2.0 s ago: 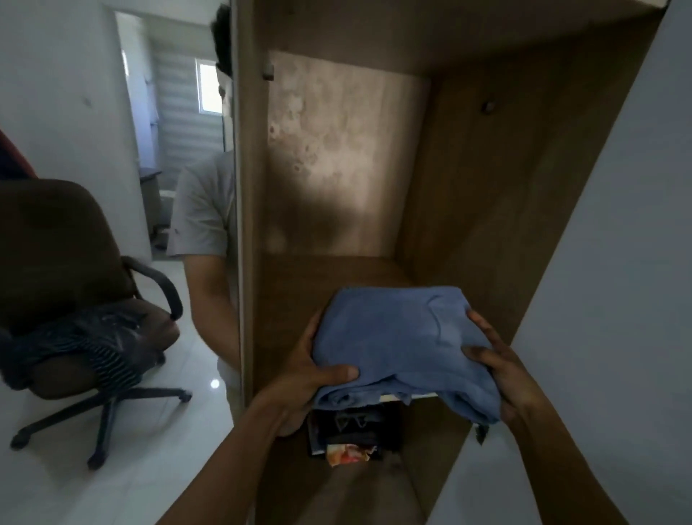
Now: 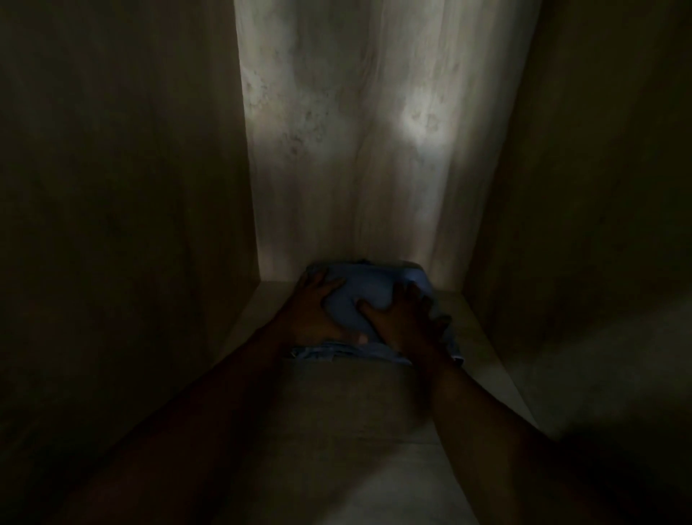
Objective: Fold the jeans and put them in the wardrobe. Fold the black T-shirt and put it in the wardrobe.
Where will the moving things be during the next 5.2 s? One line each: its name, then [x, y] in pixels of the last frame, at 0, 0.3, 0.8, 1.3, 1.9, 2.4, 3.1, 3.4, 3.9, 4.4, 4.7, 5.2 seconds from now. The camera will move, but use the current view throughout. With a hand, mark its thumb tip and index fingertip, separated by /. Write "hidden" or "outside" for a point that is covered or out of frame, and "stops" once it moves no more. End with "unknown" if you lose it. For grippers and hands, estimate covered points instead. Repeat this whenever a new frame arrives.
left hand: [363, 344]/[343, 287] [368, 345]/[337, 296] [321, 422]/[291, 361] unknown
right hand: [360, 296]/[394, 284] [375, 308]/[382, 302] [360, 370]/[367, 360] unknown

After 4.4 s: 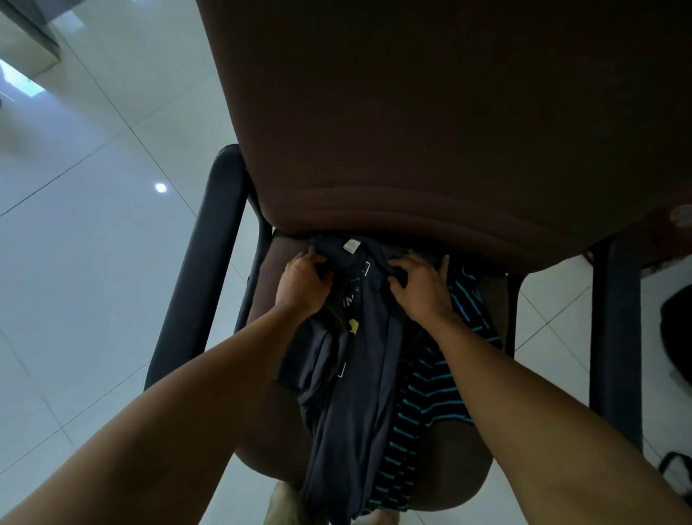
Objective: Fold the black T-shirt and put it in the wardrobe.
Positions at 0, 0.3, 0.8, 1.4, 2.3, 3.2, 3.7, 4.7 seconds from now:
black Indonesia print T-shirt: [351, 363] [354, 366] outside hidden hidden hidden hidden hidden
left hand: [328, 273]/[325, 258] [306, 272]/[322, 252] unknown
right hand: [392, 275]/[391, 258] [427, 260]/[418, 245] unknown

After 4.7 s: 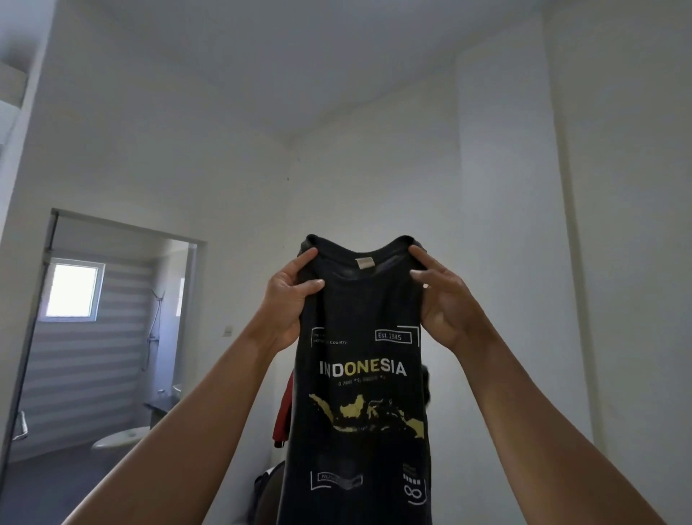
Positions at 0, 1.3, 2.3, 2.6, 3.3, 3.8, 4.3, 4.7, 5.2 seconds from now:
black Indonesia print T-shirt: [359, 395] outside outside outside outside outside outside outside outside
left hand: [322, 282]/[319, 253] [320, 456]/[330, 437] outside outside outside outside outside outside outside
right hand: [406, 277]/[405, 252] [374, 440]/[362, 437] outside outside outside outside outside outside outside

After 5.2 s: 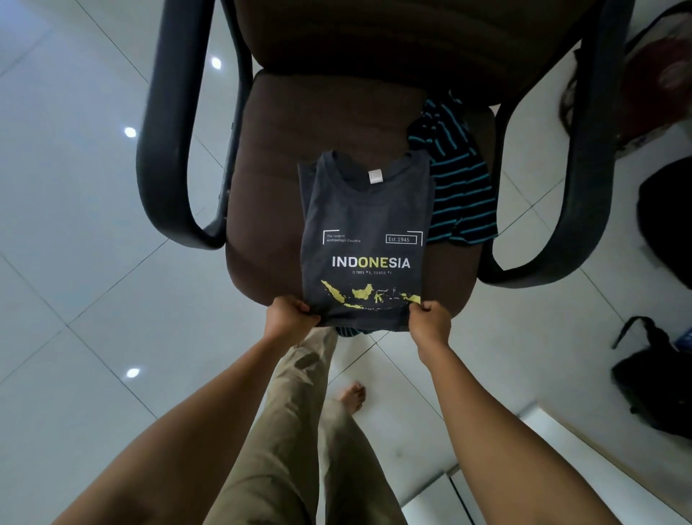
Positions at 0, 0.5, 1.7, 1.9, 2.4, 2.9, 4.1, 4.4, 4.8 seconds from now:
black Indonesia print T-shirt: [367, 247] [366, 255] [366, 255] [366, 254] [366, 250] [360, 243] outside outside outside
left hand: [316, 318]/[308, 318] [324, 191]/[326, 182] [319, 190]/[315, 170] [322, 198]/[313, 170] [332, 254]/[328, 239] [327, 237]/[320, 220] outside outside unknown
right hand: [415, 303]/[416, 304] [412, 200]/[425, 189] [427, 185]/[431, 173] [431, 180]/[437, 168] [393, 260]/[415, 246] [402, 261]/[423, 227] outside outside unknown

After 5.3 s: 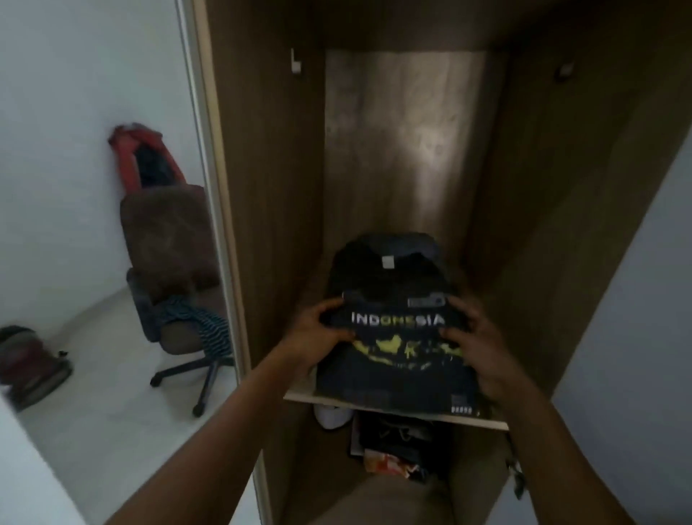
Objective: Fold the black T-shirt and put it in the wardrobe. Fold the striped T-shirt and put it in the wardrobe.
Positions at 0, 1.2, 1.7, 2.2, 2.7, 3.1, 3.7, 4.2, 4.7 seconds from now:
black Indonesia print T-shirt: [396, 330] [396, 366] [388, 353] [381, 330] [381, 330] hidden hidden hidden hidden
left hand: [357, 335]/[347, 297] [358, 306]/[351, 293] [392, 361]/[375, 327] [388, 369]/[366, 338] outside unknown
right hand: [439, 331]/[440, 297] [437, 304]/[438, 311] [398, 353]/[417, 332] [409, 353]/[417, 344] outside unknown

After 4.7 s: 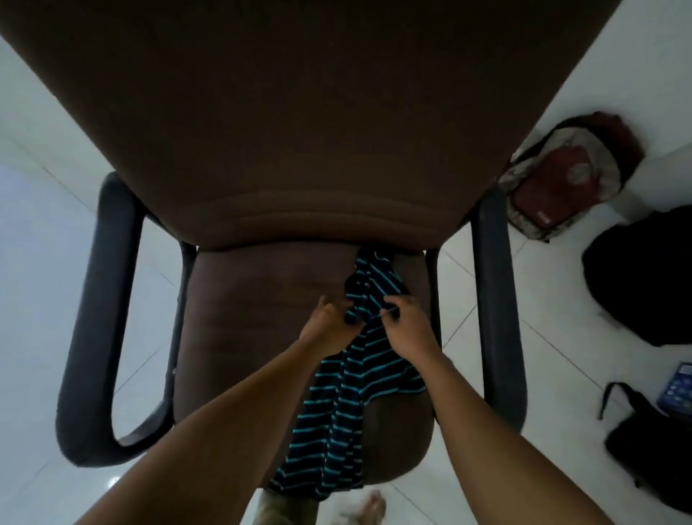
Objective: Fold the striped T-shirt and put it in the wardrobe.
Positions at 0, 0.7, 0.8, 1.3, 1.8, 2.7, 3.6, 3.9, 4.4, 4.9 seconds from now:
black and teal striped T-shirt: [351, 370] [350, 377] [349, 378] [350, 380] [357, 395] hidden hidden hidden hidden hidden
left hand: [363, 322]/[354, 306] [330, 310]/[330, 306] [334, 314]/[333, 303] [366, 306]/[363, 270] [389, 350]/[375, 324] unknown
right hand: [382, 308]/[384, 298] [390, 296]/[397, 292] [388, 300]/[392, 293] [392, 302]/[367, 298] [455, 343]/[429, 337] unknown

